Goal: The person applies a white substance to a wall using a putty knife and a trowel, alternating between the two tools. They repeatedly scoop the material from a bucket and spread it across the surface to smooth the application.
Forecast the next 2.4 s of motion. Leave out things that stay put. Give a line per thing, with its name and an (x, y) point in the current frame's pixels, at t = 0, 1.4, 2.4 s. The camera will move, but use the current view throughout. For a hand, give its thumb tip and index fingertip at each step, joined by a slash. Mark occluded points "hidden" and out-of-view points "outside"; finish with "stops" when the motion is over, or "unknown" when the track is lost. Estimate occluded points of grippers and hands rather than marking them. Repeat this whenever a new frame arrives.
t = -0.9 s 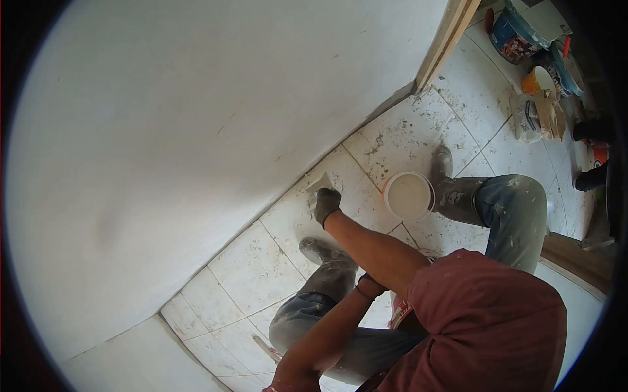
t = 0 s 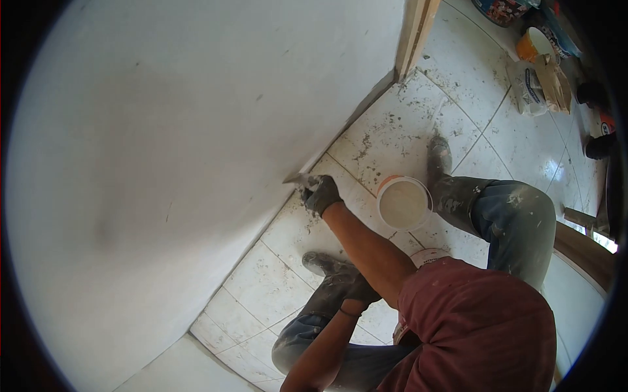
wide metal putty knife: (301, 180) (392, 69) (269, 210)
right hand: (311, 177)/(303, 176) (389, 75)/(388, 66) (270, 208)/(267, 203)

